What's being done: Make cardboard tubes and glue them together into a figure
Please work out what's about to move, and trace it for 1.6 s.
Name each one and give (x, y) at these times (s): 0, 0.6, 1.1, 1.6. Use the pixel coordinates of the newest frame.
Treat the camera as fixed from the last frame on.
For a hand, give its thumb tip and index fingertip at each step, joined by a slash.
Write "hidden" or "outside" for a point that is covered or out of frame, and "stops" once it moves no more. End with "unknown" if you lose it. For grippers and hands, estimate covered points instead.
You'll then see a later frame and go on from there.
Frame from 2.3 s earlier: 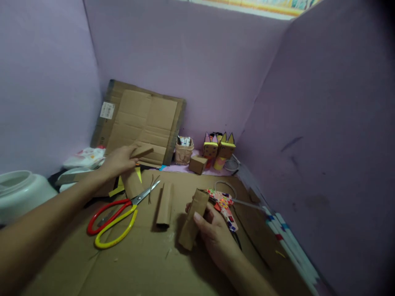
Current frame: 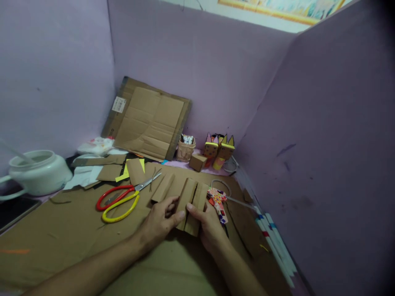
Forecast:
pair of cardboard tubes: (192, 206) (190, 206) (187, 202) (184, 199)
left hand: (187, 211)/(186, 199) (183, 224)/(185, 209) (159, 194)/(159, 183) (165, 196)/(167, 189)
right hand: (187, 205)/(189, 193) (186, 207)/(186, 200) (185, 195)/(187, 194) (182, 189)/(185, 186)

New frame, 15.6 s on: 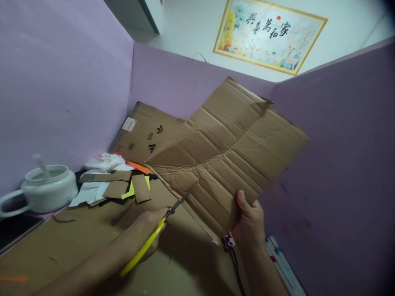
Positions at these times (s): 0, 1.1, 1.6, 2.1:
creased plain cardboard sheet: (227, 156) (221, 161) (217, 157) (215, 160)
right hand: (238, 190)/(240, 185) (237, 189)/(239, 182) (231, 193)/(231, 183) (232, 193)/(232, 184)

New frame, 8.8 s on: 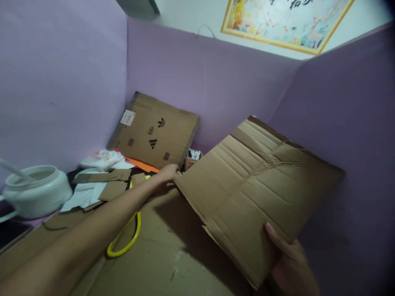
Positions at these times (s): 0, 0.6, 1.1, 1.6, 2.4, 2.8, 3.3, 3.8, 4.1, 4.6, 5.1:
single cardboard tube: hidden hidden (168, 165) (161, 248) (156, 271) (159, 268) (146, 271) (141, 269) (154, 278) (175, 274) hidden
creased plain cardboard sheet: (253, 193) (241, 190) (232, 193) (202, 218) stops
left hand: (182, 172)/(181, 169) (182, 177)/(180, 176) (155, 156)/(153, 156) (143, 226)/(132, 221) (145, 242)/(138, 239) (148, 216)/(144, 215) (163, 208)/(162, 206) (161, 218)/(158, 210) (149, 258)/(154, 255) (155, 250)/(154, 237) unknown
right hand: (264, 220)/(264, 214) (259, 221)/(256, 208) (260, 224)/(254, 213) (227, 239)/(225, 226) (187, 269)/(190, 238) (180, 273)/(177, 252) (175, 274)/(176, 252) (171, 279)/(170, 255) (170, 294)/(173, 253) (202, 283)/(190, 252) (193, 276)/(195, 243)

